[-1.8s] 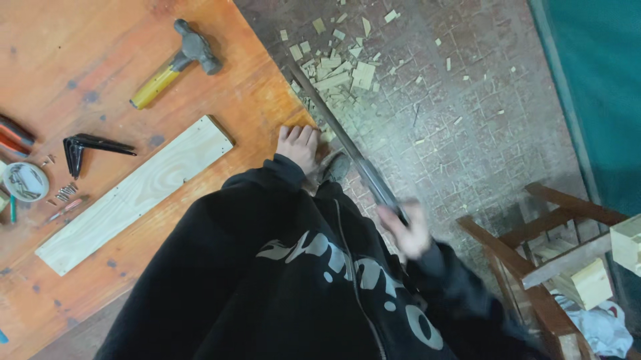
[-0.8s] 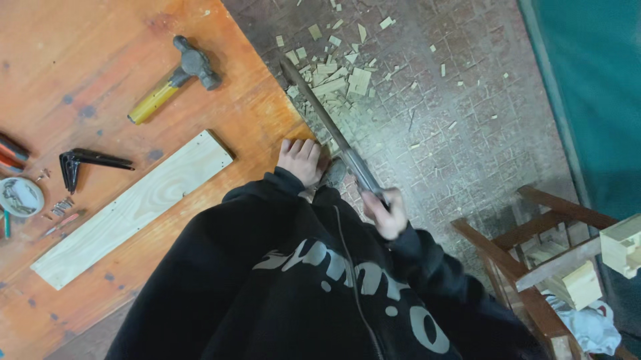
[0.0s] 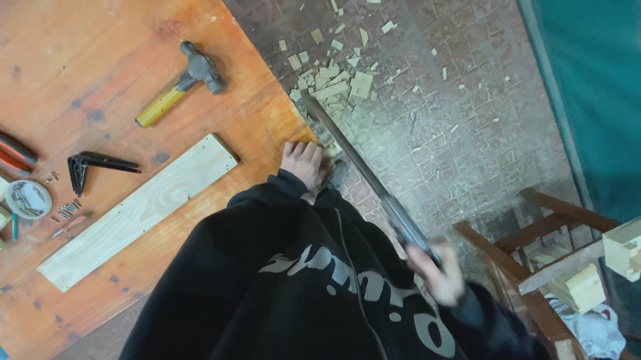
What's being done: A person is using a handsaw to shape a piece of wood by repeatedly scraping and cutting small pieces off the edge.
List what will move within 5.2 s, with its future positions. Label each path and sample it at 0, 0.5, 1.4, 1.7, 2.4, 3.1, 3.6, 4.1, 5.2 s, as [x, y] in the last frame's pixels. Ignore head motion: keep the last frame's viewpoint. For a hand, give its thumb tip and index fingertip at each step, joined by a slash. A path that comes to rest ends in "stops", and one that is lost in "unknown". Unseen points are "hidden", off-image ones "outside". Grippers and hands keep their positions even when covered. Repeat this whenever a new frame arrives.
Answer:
hacksaw with grey handle: [375, 185] [359, 172] [335, 139] [367, 183] [354, 168] [324, 131] [325, 130] [329, 129] [390, 192]
left hand: [327, 161]/[319, 155] [321, 162]/[316, 156] [321, 163]/[317, 152] [328, 160]/[316, 152] [327, 157]/[312, 156] [324, 156]/[315, 149] [321, 158]/[314, 149] [317, 158]/[314, 147] [324, 148]/[312, 148]
right hand: [395, 233]/[402, 257] [381, 228]/[387, 246] [362, 188]/[371, 211] [396, 242]/[402, 262] [389, 222]/[394, 242] [346, 172]/[361, 196] [349, 168]/[365, 196] [357, 171]/[369, 196] [427, 250]/[440, 278]

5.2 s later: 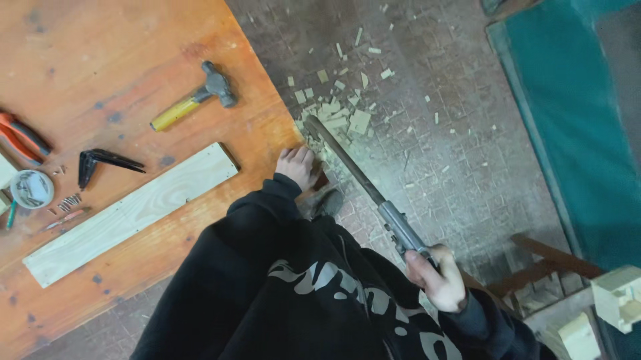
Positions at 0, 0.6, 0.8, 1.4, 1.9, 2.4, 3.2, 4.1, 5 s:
hacksaw with grey handle: [377, 197] [375, 204] [365, 198] [330, 144] [327, 128] [338, 139] [379, 136] [365, 161] [337, 168]
thin wooden strip: hidden [223, 229] [230, 220] [224, 205] [222, 209] [233, 213] [230, 220] [214, 228] [218, 220]
left hand: [321, 162]/[309, 161] [326, 170]/[316, 163] [323, 172]/[315, 166] [326, 177]/[317, 169] [317, 168]/[315, 162] [322, 168]/[315, 161] [321, 172]/[314, 169] [312, 170]/[306, 159] [306, 166]/[304, 159]
right hand: [409, 252]/[421, 282] [386, 268]/[398, 279] [377, 257]/[384, 274] [328, 182]/[339, 198] [331, 158]/[339, 184] [349, 176]/[358, 203] [391, 191]/[391, 215] [380, 211]/[384, 232] [354, 217]/[365, 240]

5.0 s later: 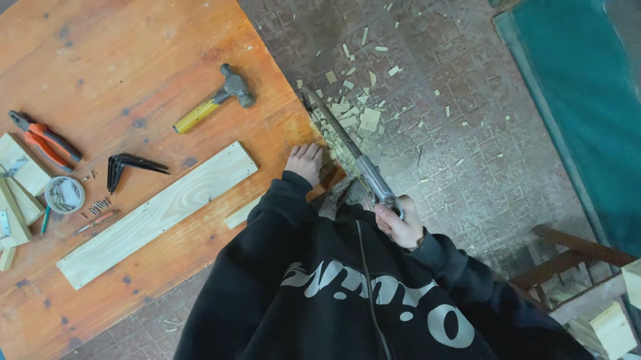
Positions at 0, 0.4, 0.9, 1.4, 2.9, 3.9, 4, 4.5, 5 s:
hacksaw with grey handle: [357, 156] [351, 150] [340, 148] [345, 147] [343, 141] [354, 137] [352, 134] [337, 128] [361, 130]
right hand: [376, 203]/[388, 226] [375, 189]/[380, 216] [374, 175]/[367, 213] [373, 179]/[363, 211] [363, 168]/[369, 205] [365, 187]/[366, 197] [363, 177]/[367, 191] [354, 163]/[361, 188] [377, 176]/[382, 180]

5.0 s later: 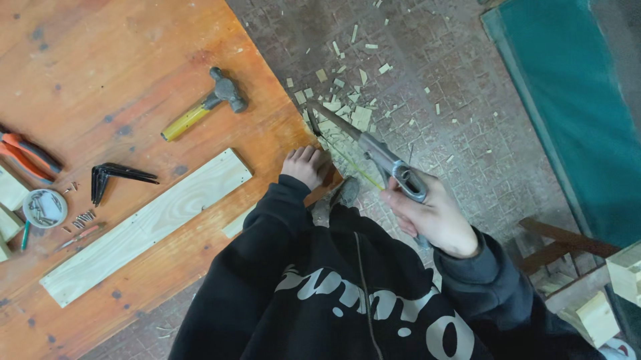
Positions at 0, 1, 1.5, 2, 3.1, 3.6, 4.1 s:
hacksaw with grey handle: [367, 144] [368, 160] [347, 136] [369, 161] [341, 135] [343, 141] [352, 154]
right hand: [385, 192]/[389, 195] [381, 225]/[401, 240] [347, 191]/[369, 201] [403, 202]/[396, 229] [352, 180]/[363, 197] [361, 190]/[370, 209] [364, 203]/[377, 222]

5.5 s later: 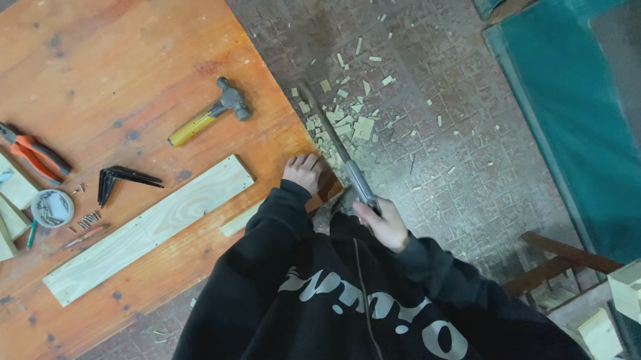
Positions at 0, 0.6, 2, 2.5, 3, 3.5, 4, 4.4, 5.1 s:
hacksaw with grey handle: [342, 153] [342, 159] [342, 142] [339, 144] [367, 172] [349, 146] [342, 137] [377, 183] [377, 167]
right hand: [354, 203]/[362, 221] [351, 207]/[367, 235] [349, 185]/[356, 215] [350, 188]/[361, 216] [386, 224]/[402, 258] [362, 191]/[370, 221] [347, 179]/[360, 203] [392, 229]/[408, 263] [395, 200]/[417, 229]

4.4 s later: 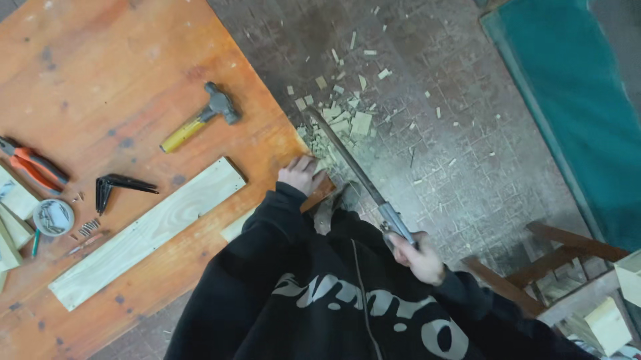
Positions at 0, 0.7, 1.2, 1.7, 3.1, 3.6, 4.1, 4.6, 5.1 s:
hacksaw with grey handle: [367, 185] [362, 170] [313, 128] [353, 169] [299, 120] [307, 129] [323, 136] [347, 166] [329, 136]
left hand: [323, 171]/[316, 162] [315, 168]/[310, 162] [314, 172]/[312, 166] [314, 169]/[311, 161] [310, 167]/[311, 162] [314, 172]/[314, 165] [322, 181]/[319, 174] [324, 170]/[315, 166] [323, 176]/[319, 167]
right hand: [383, 231]/[400, 264] [381, 203]/[404, 231] [322, 160]/[336, 184] [369, 204]/[393, 237] [298, 146]/[317, 164] [312, 164]/[328, 173] [325, 170]/[341, 182] [367, 219]/[385, 239] [337, 178]/[346, 188]

